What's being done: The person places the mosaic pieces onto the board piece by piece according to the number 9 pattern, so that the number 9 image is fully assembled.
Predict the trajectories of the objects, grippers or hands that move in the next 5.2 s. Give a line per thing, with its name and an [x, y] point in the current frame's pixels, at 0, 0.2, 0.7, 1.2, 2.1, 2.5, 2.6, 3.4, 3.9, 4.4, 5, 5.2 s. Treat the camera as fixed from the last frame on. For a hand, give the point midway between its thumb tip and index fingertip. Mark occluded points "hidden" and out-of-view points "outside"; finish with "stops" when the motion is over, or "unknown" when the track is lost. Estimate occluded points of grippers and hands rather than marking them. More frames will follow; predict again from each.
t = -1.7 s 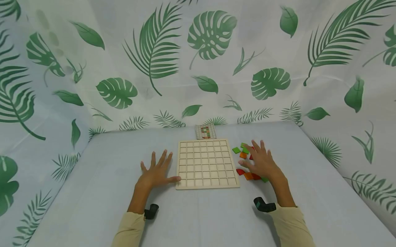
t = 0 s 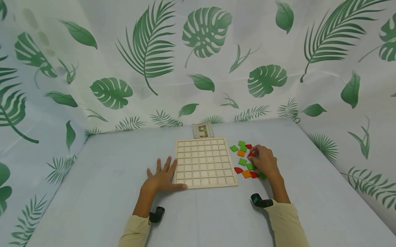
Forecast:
red quarter-circle mosaic tile: [252, 155] [252, 155] [250, 153] [248, 151] [243, 149] [239, 150] [238, 150] [217, 149] [211, 147] [203, 148] [199, 148] [198, 148]
right hand: [256, 155] [256, 155] [256, 152] [253, 150] [248, 149] [245, 150] [244, 149] [223, 148] [217, 146] [210, 147] [205, 146] [204, 146]

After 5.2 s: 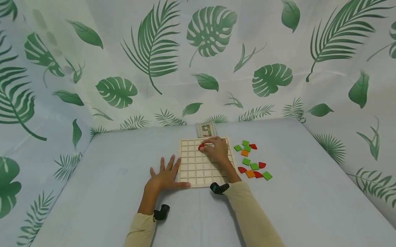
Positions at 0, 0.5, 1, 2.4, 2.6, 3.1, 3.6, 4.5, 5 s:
right hand: [208, 145] [206, 145] [206, 145] [207, 146] [208, 146] [215, 144] [232, 141] [244, 146] [244, 147]

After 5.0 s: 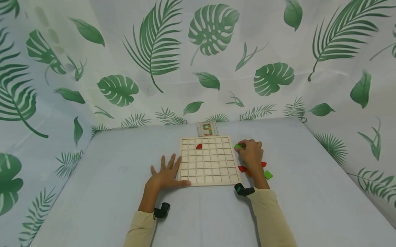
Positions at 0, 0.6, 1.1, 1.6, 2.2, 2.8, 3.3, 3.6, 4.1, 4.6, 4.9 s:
green square mosaic tile: [238, 147] [237, 146] [232, 144] [226, 144] [219, 144] [212, 145] [207, 146] stops
right hand: [244, 146] [244, 145] [238, 143] [232, 144] [225, 143] [218, 144] [213, 145] stops

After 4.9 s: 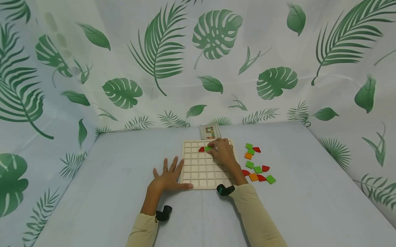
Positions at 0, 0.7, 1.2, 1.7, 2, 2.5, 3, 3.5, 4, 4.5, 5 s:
right hand: [214, 148] [214, 148] [214, 148] [215, 148] [215, 148] [223, 144] [232, 142] [247, 141] [259, 145] [263, 148] [264, 150]

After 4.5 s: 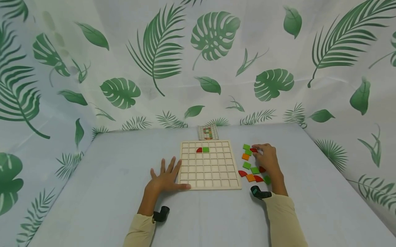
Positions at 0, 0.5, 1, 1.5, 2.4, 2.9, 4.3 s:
red quarter-circle mosaic tile: [254, 150] [255, 151] [257, 150] [257, 150] [258, 150] [258, 150] [246, 146]
right hand: [260, 149] [262, 151] [261, 150] [263, 150] [262, 150] [263, 149] [250, 146]

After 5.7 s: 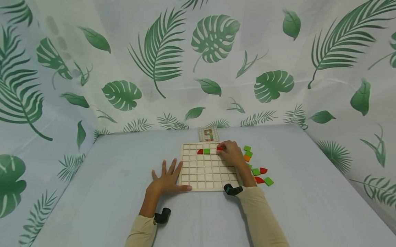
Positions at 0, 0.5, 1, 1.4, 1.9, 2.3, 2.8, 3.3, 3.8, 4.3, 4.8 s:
right hand: [223, 149] [219, 149] [218, 150] [218, 151] [218, 150] [218, 150] [219, 149] [225, 147] [235, 145] [247, 144] [253, 147]

